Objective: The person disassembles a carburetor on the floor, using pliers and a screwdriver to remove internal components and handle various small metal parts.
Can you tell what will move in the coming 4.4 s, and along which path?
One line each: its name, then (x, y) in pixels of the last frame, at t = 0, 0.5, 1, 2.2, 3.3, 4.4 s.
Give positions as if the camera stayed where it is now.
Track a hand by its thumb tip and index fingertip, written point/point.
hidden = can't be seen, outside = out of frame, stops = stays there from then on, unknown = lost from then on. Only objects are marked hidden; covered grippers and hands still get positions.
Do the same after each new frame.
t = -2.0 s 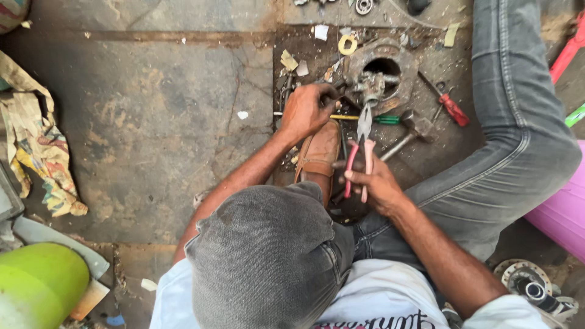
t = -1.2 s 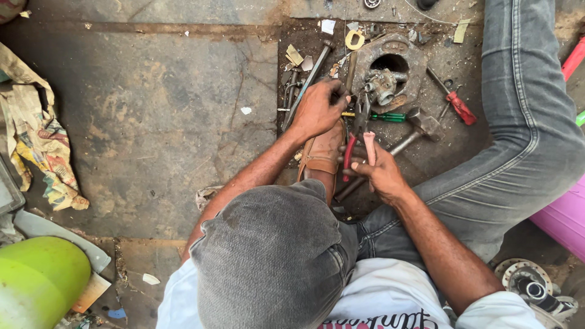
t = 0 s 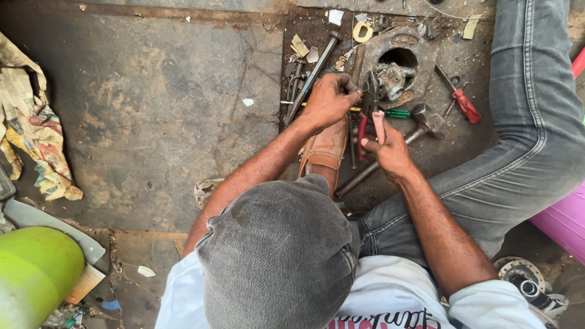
pliers with pink and red handles: (369, 111) (372, 112) (372, 113) (371, 109) (352, 111) (437, 119)
grey metal carburetor body: (390, 80) (390, 80) (390, 80) (390, 80) (390, 80) (409, 77)
left hand: (358, 94)/(353, 98) (361, 93)/(356, 99) (361, 93)/(357, 98) (356, 127)/(366, 117) (347, 117)/(343, 104) (400, 96)/(390, 48)
right hand: (366, 143)/(363, 121) (364, 125)/(359, 127) (362, 131)/(356, 128) (349, 125)/(350, 131) (341, 128)/(336, 133) (417, 130)/(412, 125)

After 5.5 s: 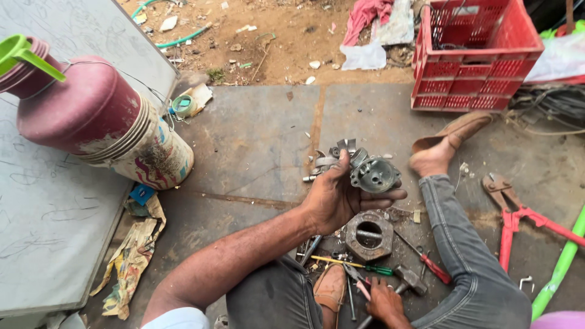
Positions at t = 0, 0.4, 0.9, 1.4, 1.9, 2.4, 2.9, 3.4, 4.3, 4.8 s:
grey metal carburetor body: (375, 174) (367, 172) (384, 195) (396, 208) (397, 210) (398, 212) (398, 217) (400, 203) (406, 195) (408, 191)
left hand: (339, 147)/(387, 165) (336, 148)/(378, 164) (391, 226)/(390, 166) (391, 227)/(402, 185) (390, 223)/(406, 193) (389, 217)/(410, 199) (391, 219)/(414, 203) (384, 193)/(412, 192) (381, 166)/(411, 172) (390, 171)/(404, 174)
right hand: (370, 306)/(373, 279) (363, 304)/(371, 283) (406, 243)/(414, 232) (444, 201)/(444, 189) (419, 190)/(411, 178) (421, 196)/(421, 190) (421, 203)/(419, 198) (431, 194)/(420, 181) (439, 170)/(418, 167) (442, 161)/(420, 156)

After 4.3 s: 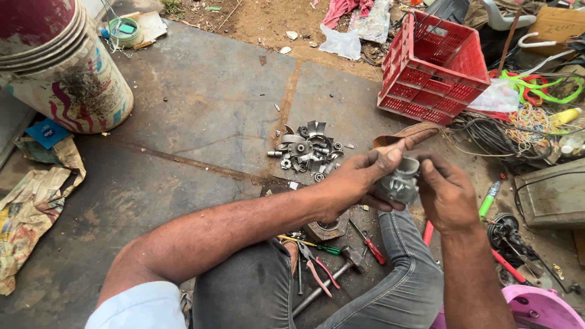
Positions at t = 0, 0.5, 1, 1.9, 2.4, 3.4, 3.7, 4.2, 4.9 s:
grey metal carburetor body: (399, 182) (401, 179) (393, 175) hidden hidden (370, 218) (363, 207) (360, 194) (351, 170)
left hand: (393, 152)/(405, 161) (403, 157)/(398, 162) (392, 206)/(401, 143) (384, 170)/(370, 123) (382, 161)/(366, 138) (378, 186)/(360, 155) (374, 181)/(355, 182) (363, 167)/(362, 185) (359, 156)/(348, 163)
right hand: (429, 163)/(409, 158) (434, 156)/(411, 148) (403, 207)/(422, 159) (357, 228)/(372, 215) (353, 229)/(355, 219) (383, 212)/(377, 203) (388, 186)/(363, 184) (393, 182)/(363, 182) (335, 265)/(336, 261)

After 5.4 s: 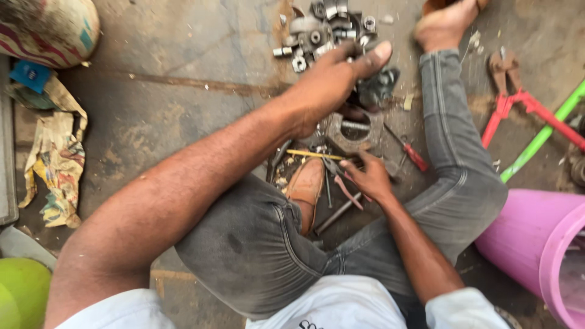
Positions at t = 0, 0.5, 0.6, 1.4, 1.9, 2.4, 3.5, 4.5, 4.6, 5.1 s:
grey metal carburetor body: (376, 87) (395, 119) (400, 123) (424, 125) (405, 122) (419, 123) (432, 120) (418, 119) (410, 124) (402, 98)
left hand: (383, 46)/(378, 60) (391, 149)/(428, 66) (386, 151)/(442, 69) (415, 106)/(396, 61) (412, 99)/(404, 72) (414, 89)/(405, 66) (419, 85)/(414, 57) (398, 142)/(416, 69) (403, 151)/(418, 78) (422, 140)/(418, 76)
right hand: (342, 163)/(348, 154) (436, 127)/(427, 104) (437, 137)/(440, 108) (424, 132)/(422, 125) (400, 135)/(406, 130) (410, 132)/(412, 124) (427, 129)/(437, 120) (434, 128)/(409, 134) (421, 133)/(406, 139) (468, 124)/(441, 124)

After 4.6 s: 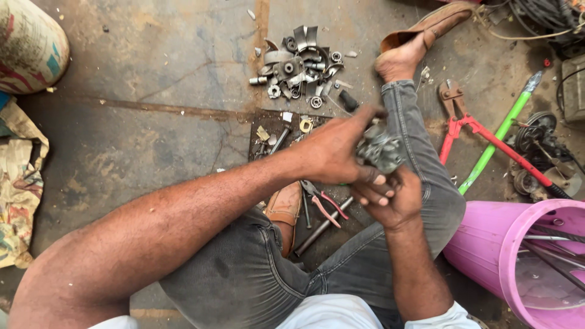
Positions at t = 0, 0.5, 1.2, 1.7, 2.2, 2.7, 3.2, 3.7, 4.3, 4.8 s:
grey metal carburetor body: (380, 151) (372, 130) (354, 98) (350, 96) (351, 98) (354, 95) (351, 104) (359, 111) (363, 112) (363, 104)
screwdriver with green handle and yellow shaft: (308, 178) (308, 178) (308, 178) (313, 172) (344, 186) (438, 198) (408, 207) (404, 206) (400, 211) (397, 208)
left hand: (375, 177)/(385, 111) (391, 169)/(384, 111) (366, 121)/(358, 87) (367, 116)/(356, 87) (368, 120)/(355, 84) (369, 123)/(361, 71) (363, 131)/(364, 83) (362, 133)/(373, 93) (361, 127)/(379, 86) (364, 111)/(372, 67)
right hand: (391, 157)/(377, 164) (431, 148)/(407, 148) (340, 182)/(339, 177) (333, 183)/(332, 176) (360, 202)/(364, 189) (417, 228)/(422, 201) (392, 244)/(393, 214) (393, 244)/(392, 213) (392, 249)/(388, 218) (380, 249)/(379, 216)

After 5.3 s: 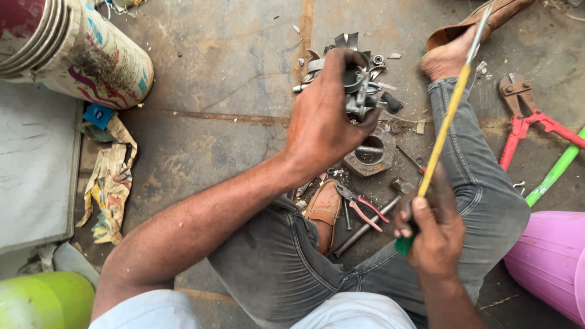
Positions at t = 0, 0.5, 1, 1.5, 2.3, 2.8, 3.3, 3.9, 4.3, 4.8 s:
grey metal carburetor body: (360, 91) (375, 119) (363, 102) (382, 109) (388, 125) (398, 123) (393, 126) (391, 133) (392, 133) (399, 133)
screwdriver with green handle and yellow shaft: (441, 142) (460, 86) (496, 126) (413, 169) (390, 180) stops
left hand: (371, 104)/(352, 62) (385, 142)/(375, 84) (378, 133)/(365, 74) (387, 150)/(387, 88) (385, 159)/(391, 101) (385, 156)/(401, 98) (390, 154)/(393, 98) (386, 159)/(389, 106) (386, 135)/(395, 100) (384, 156)/(397, 107)
right hand: (417, 205)/(430, 167) (398, 138)/(404, 130) (447, 165)/(450, 157) (404, 182)/(405, 177) (405, 163)/(426, 144) (409, 145)/(424, 120) (431, 135)/(417, 123) (428, 138)/(410, 128) (424, 145)/(411, 134) (428, 138)/(414, 129)

